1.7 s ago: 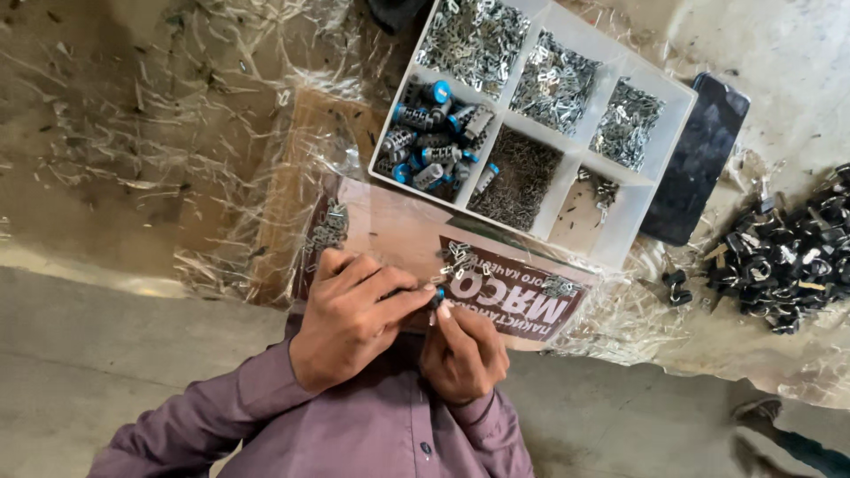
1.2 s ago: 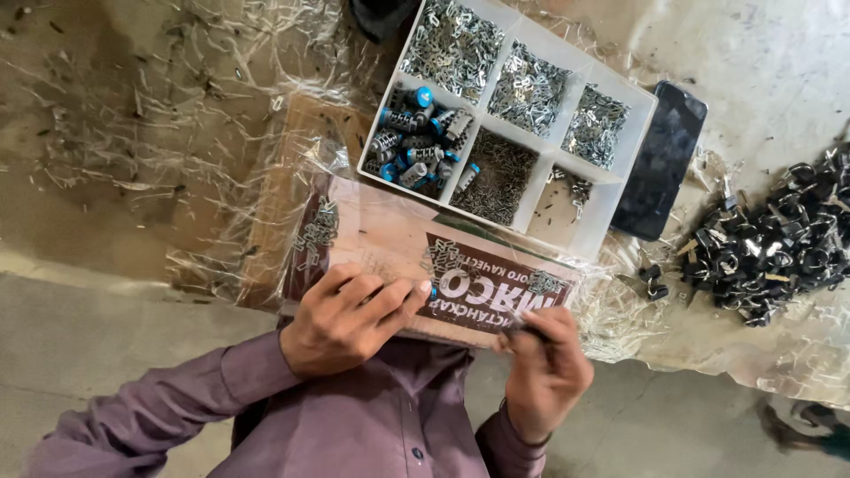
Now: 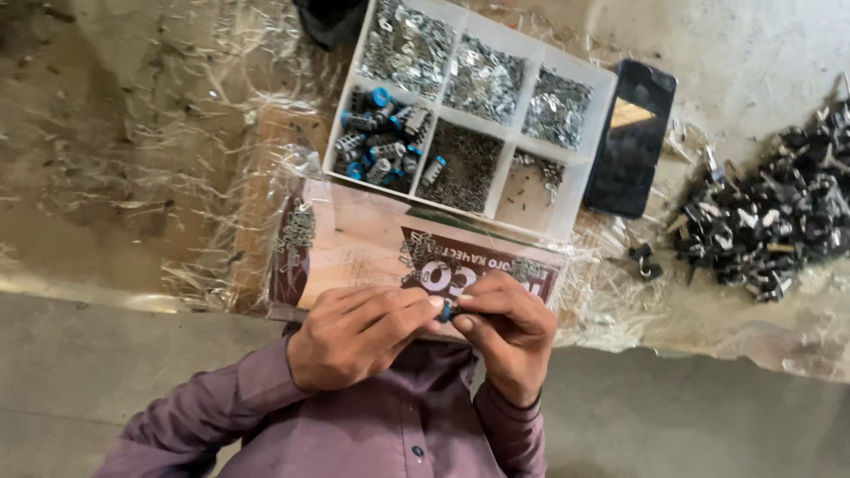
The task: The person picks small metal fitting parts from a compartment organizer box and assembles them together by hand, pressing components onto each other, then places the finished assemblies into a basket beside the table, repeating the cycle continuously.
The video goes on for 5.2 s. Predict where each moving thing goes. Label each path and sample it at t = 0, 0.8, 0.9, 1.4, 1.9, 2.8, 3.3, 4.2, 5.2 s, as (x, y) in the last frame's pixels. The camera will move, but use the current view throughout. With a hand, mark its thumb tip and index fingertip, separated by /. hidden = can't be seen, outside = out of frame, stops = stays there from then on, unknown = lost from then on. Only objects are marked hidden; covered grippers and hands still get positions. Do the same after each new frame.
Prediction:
blue-capped lock cylinder: (446, 311) (449, 357) hidden hidden hidden hidden hidden hidden hidden
black-headed key with ring: (467, 312) (483, 382) hidden hidden hidden hidden hidden hidden hidden
left hand: (418, 327)/(425, 302) (341, 255)/(349, 247) (348, 262)/(353, 254) (416, 287)/(432, 257) (395, 257)/(390, 226) (429, 299)/(441, 260) (424, 134)/(418, 87) (406, 122)/(424, 85) (409, 127)/(418, 100)
right hand: (458, 320)/(463, 304) (486, 338)/(485, 311) (627, 258)/(655, 197) (665, 292)/(698, 288) (652, 264)/(673, 253) (533, 448)/(526, 459) (510, 432)/(518, 399) (472, 291)/(471, 275) (447, 303)/(452, 287)

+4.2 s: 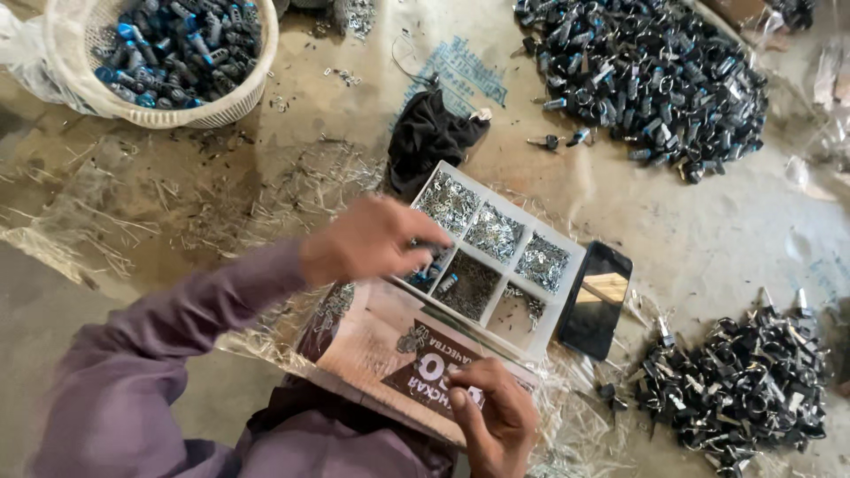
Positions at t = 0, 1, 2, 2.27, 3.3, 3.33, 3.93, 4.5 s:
blue-capped lock cylinder: hidden (436, 250) (475, 314) (487, 334) (466, 309) (466, 310) (457, 282) (459, 285)
left hand: (431, 257)/(448, 237) (431, 260)/(441, 244) (469, 363)/(494, 337) (473, 347)/(493, 312) (460, 326)/(473, 289) (460, 326)/(473, 289) (454, 298)/(459, 263) (454, 300)/(460, 267)
right hand: (451, 391)/(453, 378) (430, 395)/(436, 383) (473, 356)/(487, 349) (482, 344)/(496, 336) (467, 329)/(479, 321) (465, 328)/(477, 320) (478, 278)/(483, 279) (471, 277)/(471, 273)

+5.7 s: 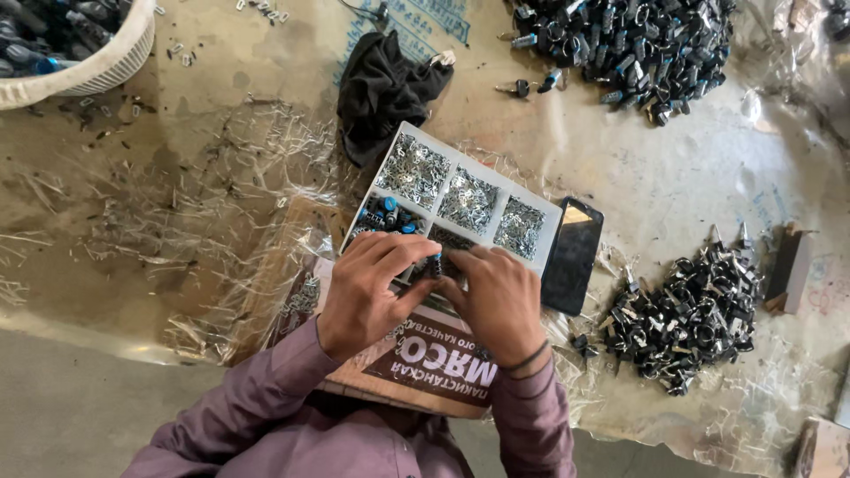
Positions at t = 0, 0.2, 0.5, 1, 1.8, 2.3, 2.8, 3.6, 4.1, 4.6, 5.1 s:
right hand: (442, 279)/(450, 253) (452, 271)/(454, 257) (457, 271)/(461, 258) (448, 277)/(454, 267) (454, 270)/(451, 264) (452, 275)/(453, 268) (456, 277)/(452, 273) (451, 260)/(457, 252) (447, 272)/(449, 265) (456, 278)/(455, 270) (451, 276)/(450, 272)

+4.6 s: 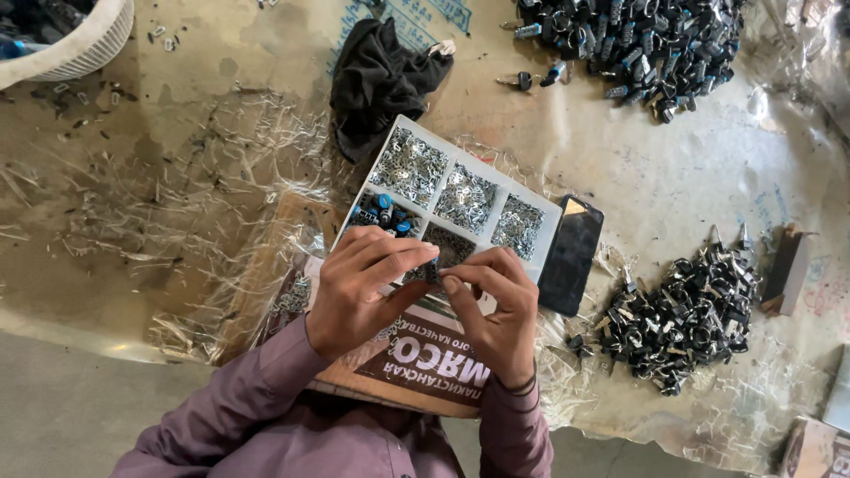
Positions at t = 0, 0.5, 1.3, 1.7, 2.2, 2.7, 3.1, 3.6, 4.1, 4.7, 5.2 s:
left hand: (429, 283)/(429, 250) (427, 282)/(432, 254) (430, 289)/(435, 255) (432, 290)/(438, 256) (434, 291)/(438, 258) (439, 299)/(439, 261) (438, 297)/(441, 263) (436, 292)/(440, 257) (437, 295)/(440, 255) stops
right hand: (450, 281)/(450, 273) (445, 279)/(445, 275) (444, 269)/(453, 262) (445, 284)/(451, 272) (465, 283)/(465, 272) (453, 282)/(451, 277) (454, 277)/(464, 262) (450, 279)/(454, 272) (467, 269)/(474, 264) (456, 270)/(450, 272) (443, 275)/(446, 273)

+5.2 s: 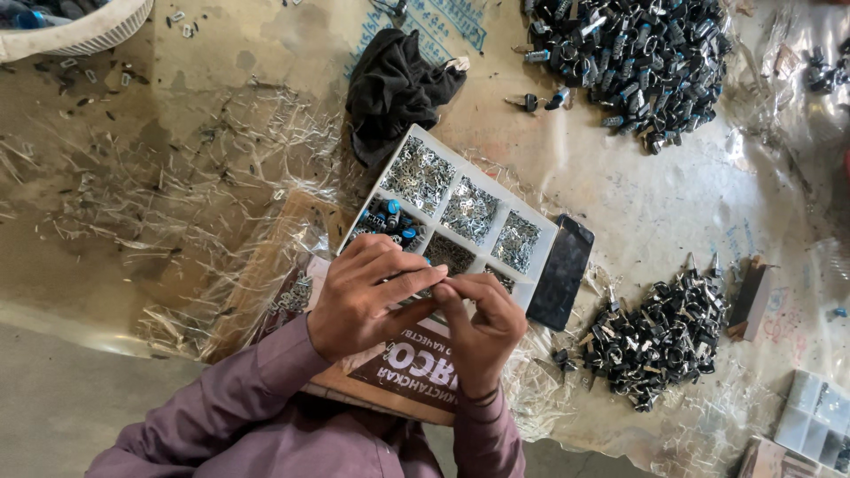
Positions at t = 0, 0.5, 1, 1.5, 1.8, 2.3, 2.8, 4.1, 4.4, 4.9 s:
blue-capped lock cylinder: (438, 288) (439, 288) (434, 301) (419, 305) (446, 423) (180, 312) (272, 337) (409, 403) (330, 365) (261, 342)
left hand: (439, 308)/(442, 268) (440, 306)/(441, 267) (433, 317)/(437, 284) (426, 323)/(423, 286) (429, 428)/(449, 403) (211, 328)/(164, 284) (280, 358)/(268, 313) (392, 426)/(415, 389) (331, 398)/(327, 344) (266, 367)/(246, 318)
right hand: (444, 285)/(447, 283) (447, 293)/(448, 289) (432, 320)/(446, 290) (574, 373)/(592, 369) (471, 420)/(471, 407) (290, 376)/(306, 333) (335, 428)/(336, 420) (412, 411)/(420, 400) (327, 398)/(338, 373) (316, 412)/(319, 377)

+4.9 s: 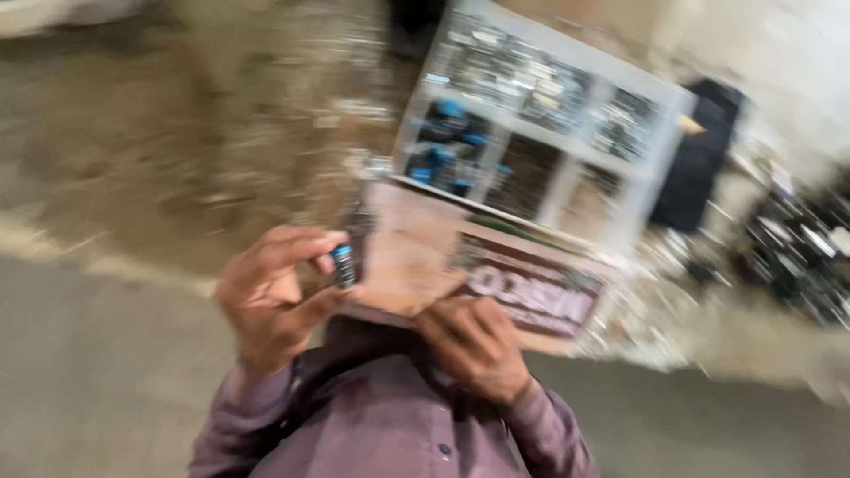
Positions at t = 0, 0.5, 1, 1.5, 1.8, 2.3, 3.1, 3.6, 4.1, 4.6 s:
blue-capped lock cylinder: (344, 266) (498, 335) (510, 327) (502, 349) (487, 308) (504, 324) (517, 355) (515, 352) (514, 347) (320, 281)
left hand: (354, 290)/(325, 242) (490, 354)/(494, 316) (499, 350)/(511, 308) (492, 366)/(504, 326) (483, 331)/(486, 284) (498, 346)/(505, 300) (508, 376)/(522, 331) (504, 368)/(519, 332) (503, 366)/(517, 335) (337, 302)/(304, 260)
right hand: (416, 334)/(412, 299) (515, 331)/(535, 329) (520, 324)/(542, 332) (511, 338)/(532, 322) (512, 336)/(565, 314) (489, 350)/(553, 320) (498, 382)/(503, 375) (524, 362)/(538, 359) (520, 355)/(539, 331) (384, 312)/(394, 260)

